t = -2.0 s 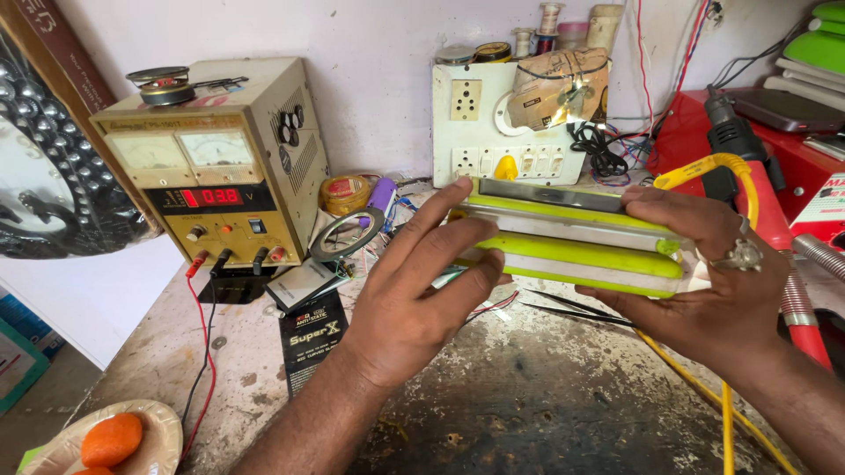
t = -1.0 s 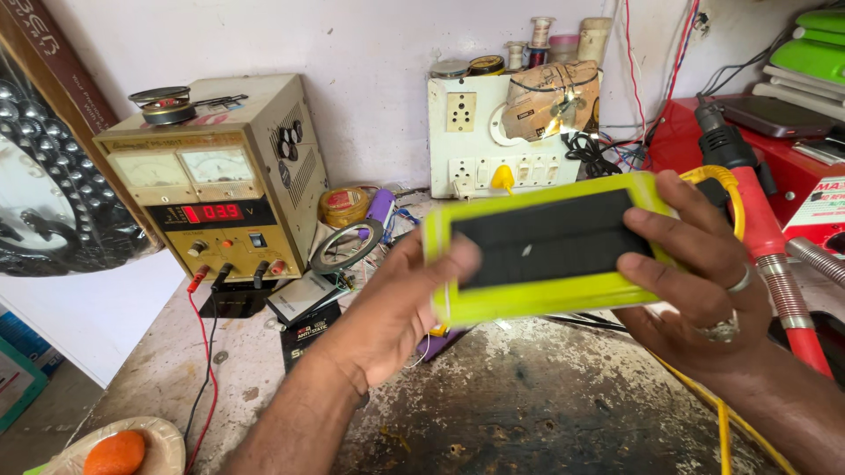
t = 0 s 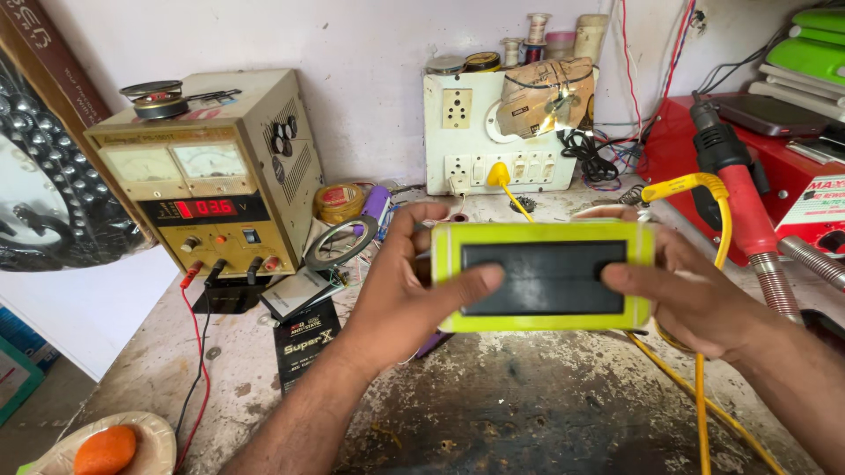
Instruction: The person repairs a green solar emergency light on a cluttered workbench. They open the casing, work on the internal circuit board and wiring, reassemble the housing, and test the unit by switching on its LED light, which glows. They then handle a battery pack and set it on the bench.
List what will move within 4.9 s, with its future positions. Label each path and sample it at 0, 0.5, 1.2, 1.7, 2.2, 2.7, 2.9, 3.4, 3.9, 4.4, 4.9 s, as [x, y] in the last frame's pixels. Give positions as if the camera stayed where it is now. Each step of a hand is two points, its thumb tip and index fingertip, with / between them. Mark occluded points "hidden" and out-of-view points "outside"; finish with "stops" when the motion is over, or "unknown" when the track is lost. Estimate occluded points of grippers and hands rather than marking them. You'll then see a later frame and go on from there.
green solar emergency light: [543, 277] [530, 273] [473, 256] [498, 339] [558, 229] [541, 197] [529, 176] [536, 173] [521, 172] [529, 166] [543, 170]
left hand: [489, 278]/[450, 216] [450, 238]/[456, 245] [428, 248]/[478, 252] [444, 273]/[457, 260] [520, 288]/[505, 195] [513, 214]/[513, 162] [515, 190]/[504, 143] [529, 181]/[523, 135] [525, 178]/[519, 133] stops
right hand: [607, 277]/[577, 232] [605, 226]/[565, 229] [536, 328]/[559, 220] [549, 352]/[550, 297] [582, 254]/[603, 201] [572, 248]/[586, 192] [572, 249]/[589, 189] [584, 227]/[598, 183] [549, 188]/[512, 171] [536, 187]/[532, 156] [547, 178]/[594, 142]

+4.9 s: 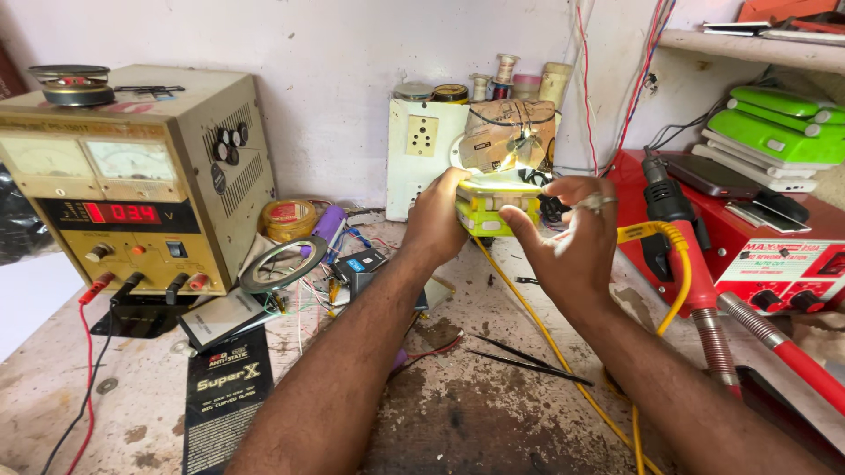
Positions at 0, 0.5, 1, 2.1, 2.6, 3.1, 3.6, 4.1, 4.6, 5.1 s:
green solar emergency light: [498, 207] [509, 211] [510, 213] [506, 216] [451, 225] [457, 343] [454, 416] [469, 399] [480, 399] [487, 401]
left hand: [481, 208]/[475, 163] [479, 223]/[471, 176] [491, 250]/[491, 181] [490, 256]/[493, 192] [406, 272]/[353, 169] [422, 403]/[397, 293] [409, 473]/[421, 355] [445, 443]/[405, 288] outside/[388, 288] outside/[478, 417]
right hand: [501, 217]/[550, 185] [497, 229]/[528, 188] [485, 231]/[512, 192] [475, 242]/[515, 195] [509, 232]/[507, 178] [527, 409]/[496, 292] outside/[473, 350] [504, 454]/[459, 333] [516, 417]/[475, 305] [548, 425]/[491, 298]

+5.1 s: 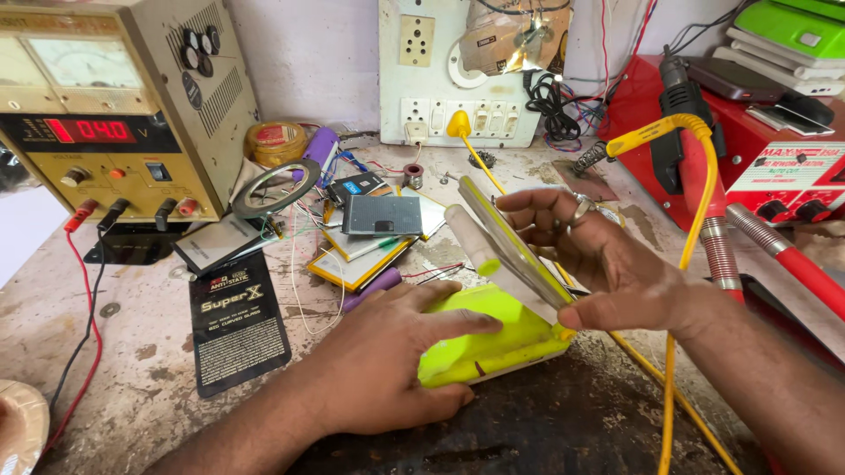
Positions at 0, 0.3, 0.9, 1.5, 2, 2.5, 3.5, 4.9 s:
green solar emergency light: [499, 303] [499, 302] [470, 326] [495, 343] [490, 334] [492, 308] [456, 282] [466, 320]
left hand: [460, 403]/[489, 320] [469, 409]/[456, 288] [393, 417]/[418, 268] [457, 401]/[450, 256] [456, 367]/[445, 298] [441, 346]/[454, 263] [406, 247]/[432, 231] [444, 342]/[434, 265]
right hand: [562, 320]/[502, 206] [564, 332]/[503, 216] [517, 384]/[453, 277] [542, 343]/[490, 261] [542, 352]/[508, 263] [557, 353]/[499, 264] [535, 376]/[474, 237] [497, 260]/[505, 234]

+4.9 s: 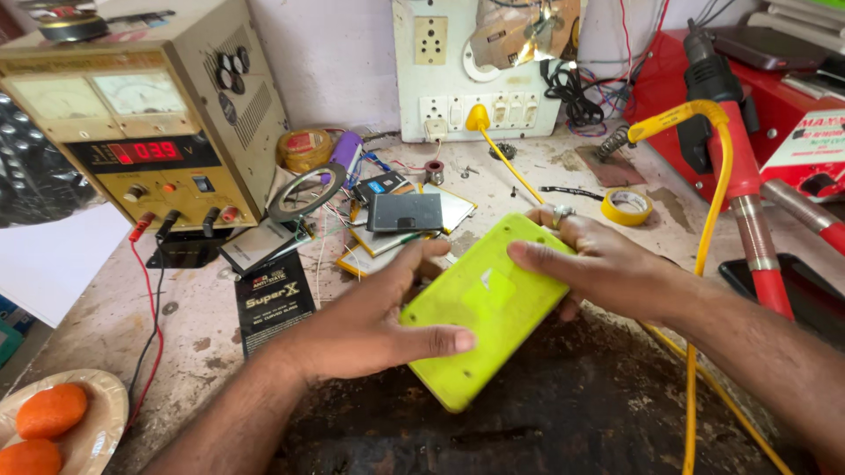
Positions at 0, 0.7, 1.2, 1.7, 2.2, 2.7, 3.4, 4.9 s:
green solar emergency light: [488, 309] [477, 334] [482, 323] [507, 192] [506, 280] [488, 210] [494, 211] [453, 239]
left hand: [466, 330]/[456, 257] [423, 265]/[434, 255] [428, 371]/[433, 281] [441, 316]/[410, 155] [469, 323]/[472, 211] [455, 232]/[385, 176] [473, 272]/[406, 161] [465, 278]/[415, 175]
right hand: [517, 250]/[527, 223] [521, 317]/[522, 270] [536, 374]/[497, 289] [524, 292]/[513, 236] [527, 351]/[534, 207] [560, 196]/[575, 144] [520, 290]/[551, 187] [463, 294]/[453, 228]

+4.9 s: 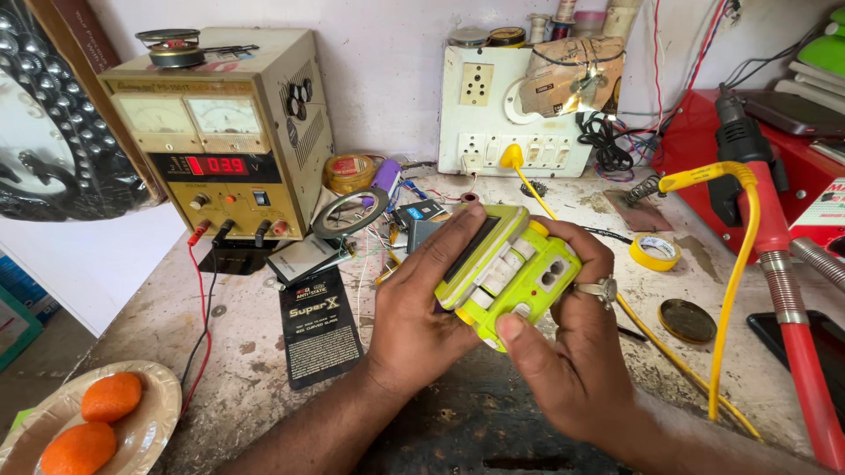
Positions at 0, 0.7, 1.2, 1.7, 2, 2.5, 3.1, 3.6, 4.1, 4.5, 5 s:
green solar emergency light: [504, 273] [498, 261] [479, 237] [498, 239] [506, 245] [527, 260] [525, 260] [527, 261] [544, 257] [548, 269] [546, 275]
left hand: [507, 310]/[472, 212] [498, 301]/[459, 201] [486, 289]/[443, 192] [490, 328]/[457, 200] [484, 336]/[471, 214] [507, 357]/[488, 230] [509, 353]/[490, 227] [512, 358]/[488, 226] [520, 360]/[488, 219] [521, 370]/[493, 227] [524, 376]/[494, 233]
right hand: [511, 325]/[503, 262] [514, 305]/[542, 211] [487, 320]/[543, 211] [571, 217]/[579, 200] [596, 201]/[590, 193] [621, 195]/[608, 200] [613, 195]/[599, 200] [630, 193]/[605, 203] [641, 218]/[606, 181] [631, 239]/[584, 177] [612, 231]/[572, 192]

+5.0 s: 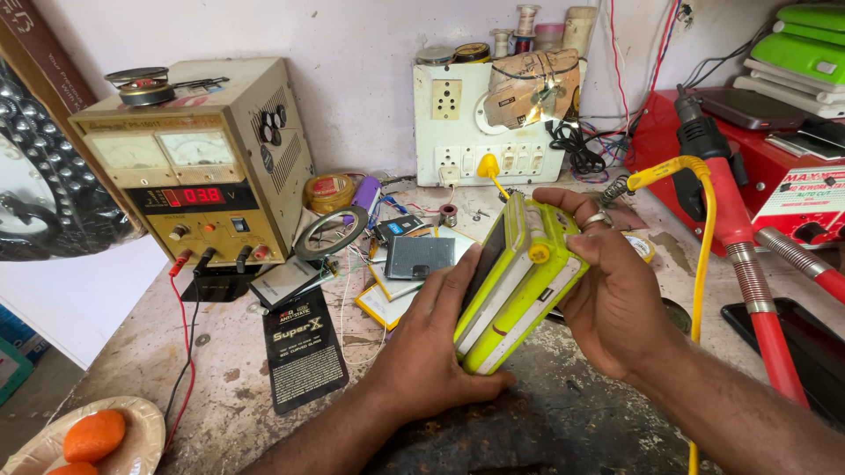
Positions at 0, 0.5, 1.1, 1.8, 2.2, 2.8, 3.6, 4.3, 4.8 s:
green solar emergency light: [520, 281] [516, 280] [531, 282] [506, 277] [505, 277] [503, 268] [514, 278] [512, 283] [508, 281]
left hand: [506, 383]/[469, 243] [506, 384]/[468, 244] [510, 382]/[472, 247] [512, 375]/[452, 239] [511, 377]/[452, 242] [511, 372]/[446, 234] [504, 375]/[462, 237] stops
right hand: [577, 234]/[540, 199] [574, 226]/[538, 197] [584, 221]/[550, 192] [562, 224]/[549, 215] [565, 225]/[549, 221] [598, 204]/[557, 204] [568, 234]/[537, 196] [562, 229]/[551, 203] [562, 222]/[551, 207]

